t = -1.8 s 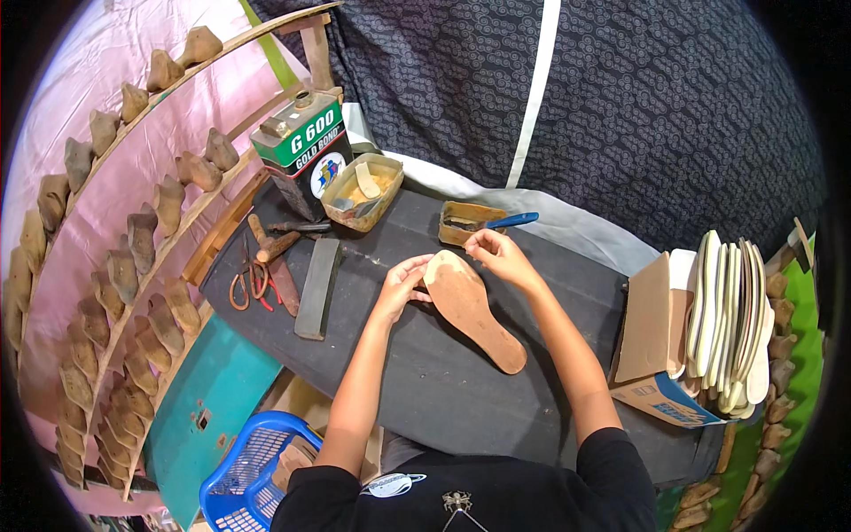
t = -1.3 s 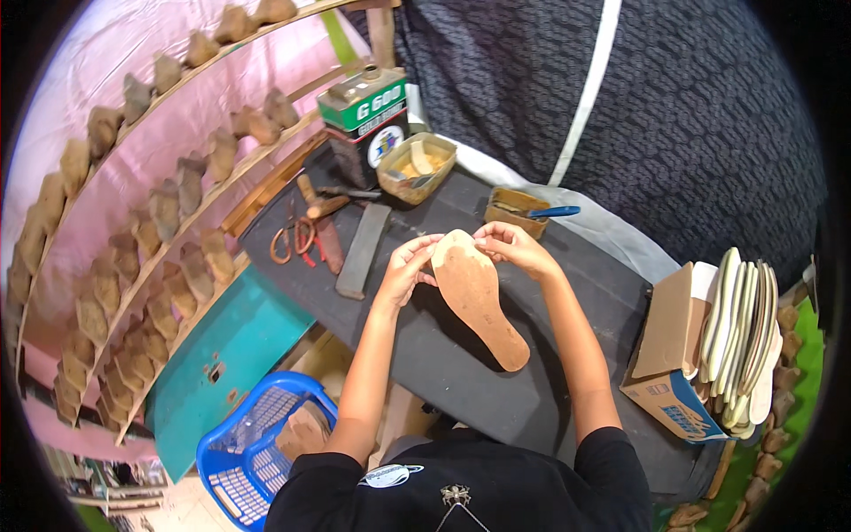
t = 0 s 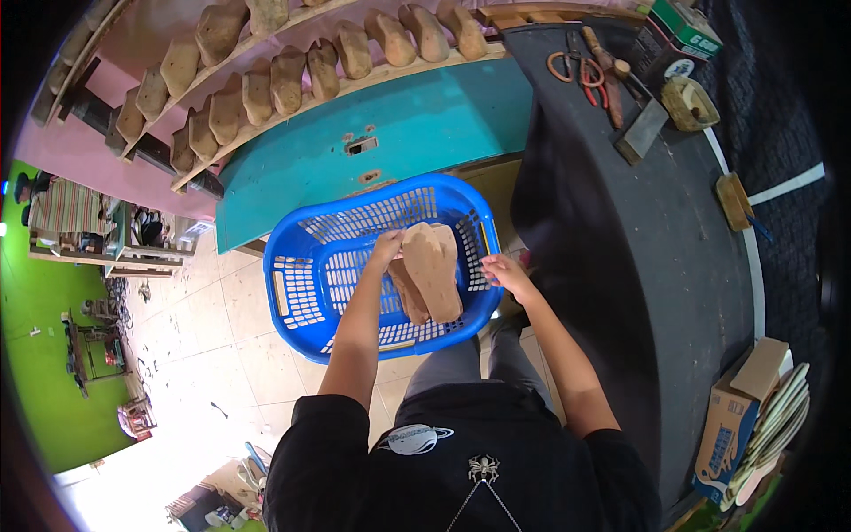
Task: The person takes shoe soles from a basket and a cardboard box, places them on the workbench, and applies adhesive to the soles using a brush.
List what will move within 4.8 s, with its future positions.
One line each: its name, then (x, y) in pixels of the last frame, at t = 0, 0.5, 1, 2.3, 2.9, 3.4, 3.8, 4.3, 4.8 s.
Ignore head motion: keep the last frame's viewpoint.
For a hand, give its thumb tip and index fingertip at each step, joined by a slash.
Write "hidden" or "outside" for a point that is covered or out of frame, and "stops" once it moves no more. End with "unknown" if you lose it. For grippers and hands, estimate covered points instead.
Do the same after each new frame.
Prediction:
tan shoe insole: (433, 270) (408, 278) (411, 278) hidden hidden hidden hidden hidden hidden
tan shoe insole: hidden hidden hidden (783, 432) (783, 432) (784, 432) hidden hidden (748, 292)
left hand: (405, 229)/(410, 236) (391, 249)/(394, 252) (392, 250)/(392, 254) (759, 413)/(759, 409) (770, 457)/(774, 444) unknown
right hand: (484, 262)/(480, 262) (463, 272)/(460, 272) (471, 273)/(467, 274) (736, 465)/(738, 455) (752, 471)/(750, 473) (766, 448)/(762, 457) unknown

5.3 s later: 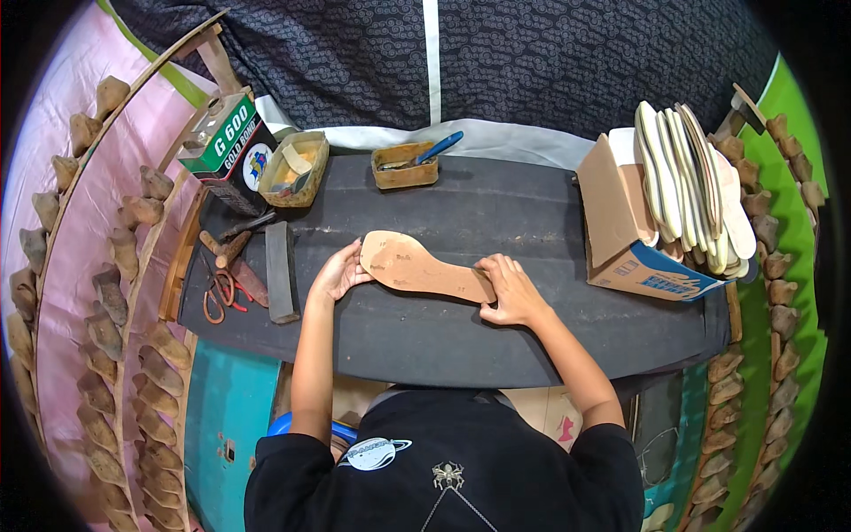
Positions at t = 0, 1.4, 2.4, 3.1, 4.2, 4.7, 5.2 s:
tan shoe insole: (423, 270) (434, 247) (427, 258) stops
blue-handled glue brush: (433, 150) (442, 145) (440, 227) (477, 227) (447, 224) (453, 221) (469, 228)
left hand: (358, 239)/(377, 247) (371, 227)/(384, 228) (370, 231)/(386, 232) stops
right hand: (488, 303)/(483, 265) (460, 137)/(458, 134) (480, 225)/(473, 219) (516, 218)/(509, 214) (484, 225)/(480, 219) (492, 223)/(488, 218) (502, 220)/(499, 219)

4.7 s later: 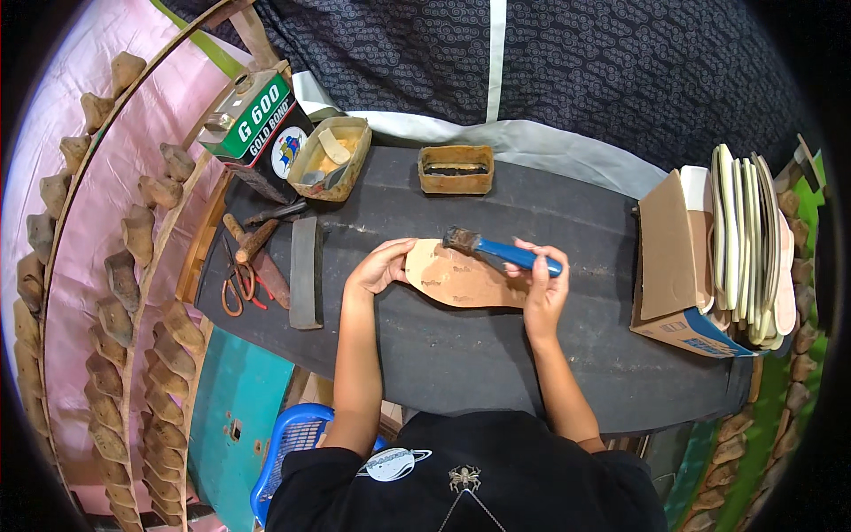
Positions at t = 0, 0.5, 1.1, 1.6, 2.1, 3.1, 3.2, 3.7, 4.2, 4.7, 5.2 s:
blue-handled glue brush: (503, 251) (520, 265) (506, 268) (488, 261) (453, 259) (450, 279) (468, 285) (436, 298) (441, 303) (448, 314) (456, 289)
left hand: (410, 240)/(427, 245) (407, 244)/(422, 247) (407, 243)/(421, 249) (409, 248)/(421, 253) (414, 250)/(426, 255) stops
right hand: (545, 258)/(540, 251) (558, 260)/(554, 256) (517, 246)/(521, 250) (497, 239)/(501, 241) (467, 246)/(473, 236) (448, 270)/(458, 264) (462, 273)/(472, 268) (439, 300)/(448, 293) (447, 306)/(459, 299) (456, 321)/(468, 316) (464, 289)/(478, 283)

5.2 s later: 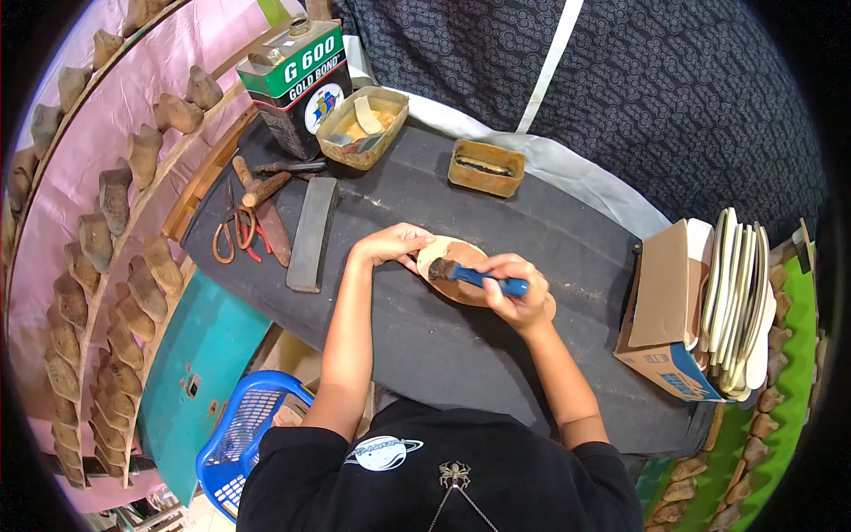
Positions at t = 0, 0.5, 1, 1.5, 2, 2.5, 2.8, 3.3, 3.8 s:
tan shoe insole: (475, 282) (478, 278) (471, 266) (457, 250) stops
blue-handled glue brush: (476, 278) (525, 266) (515, 158) (543, 156) (534, 240) (550, 265) stops
left hand: (434, 240)/(441, 249) (431, 239)/(437, 247) (419, 220)/(430, 223) (404, 201)/(416, 208) stops
right hand: (483, 280)/(500, 277) (535, 237)/(542, 239) (527, 140)/(534, 143) (569, 146)/(569, 148) (566, 229)/(569, 228) (574, 255)/(578, 255) (580, 249)/(581, 251) (578, 256)/(581, 256) (578, 256)/(584, 254)

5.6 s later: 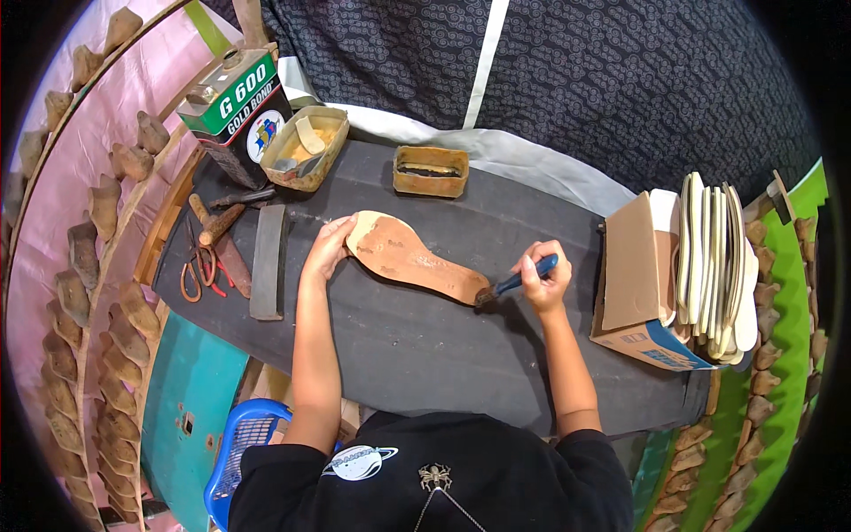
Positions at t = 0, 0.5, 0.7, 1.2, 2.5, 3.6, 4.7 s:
blue-handled glue brush: (516, 281) (458, 284) (493, 291) (431, 280) (520, 302) (534, 289) (461, 158)
right hand: (521, 257)/(530, 259) (461, 279)/(472, 273) (496, 279)/(508, 278) (440, 289)/(454, 278) (527, 297)/(542, 292) (542, 284)/(554, 279) (470, 148)/(484, 144)

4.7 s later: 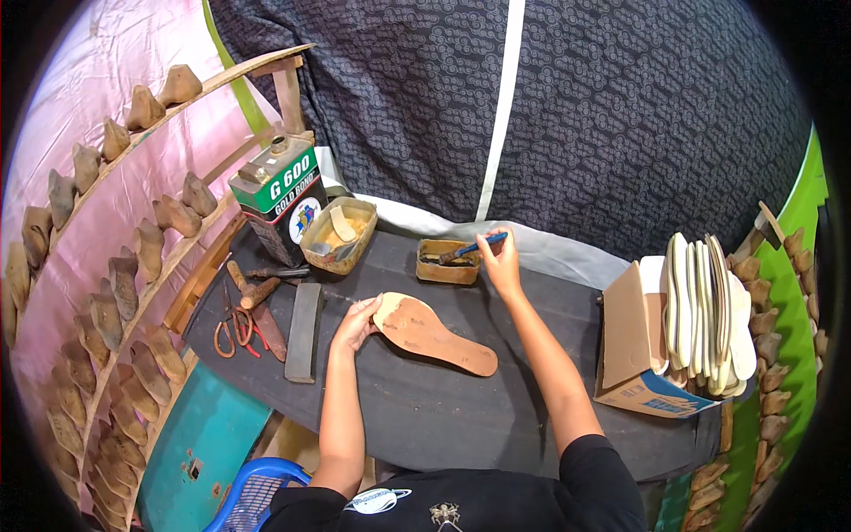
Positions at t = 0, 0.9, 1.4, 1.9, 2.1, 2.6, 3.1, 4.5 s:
tan shoe insole: (431, 335) (431, 365) (391, 404) (293, 512) outside outside (310, 525) hidden
left hand: (378, 296)/(391, 301) (394, 303)/(405, 307) (353, 336)/(367, 341) (235, 483)/(247, 483) (238, 520)/(248, 516) (258, 529)/(266, 525) (281, 518)/(287, 516) (450, 455)/(452, 436)
right hand: (480, 239)/(492, 234) (483, 269)/(483, 267) (369, 339)/(374, 334) (252, 467)/(256, 462) (252, 502)/(256, 500) (295, 508)/(296, 507) (312, 503)/(310, 496) (493, 470)/(488, 458)

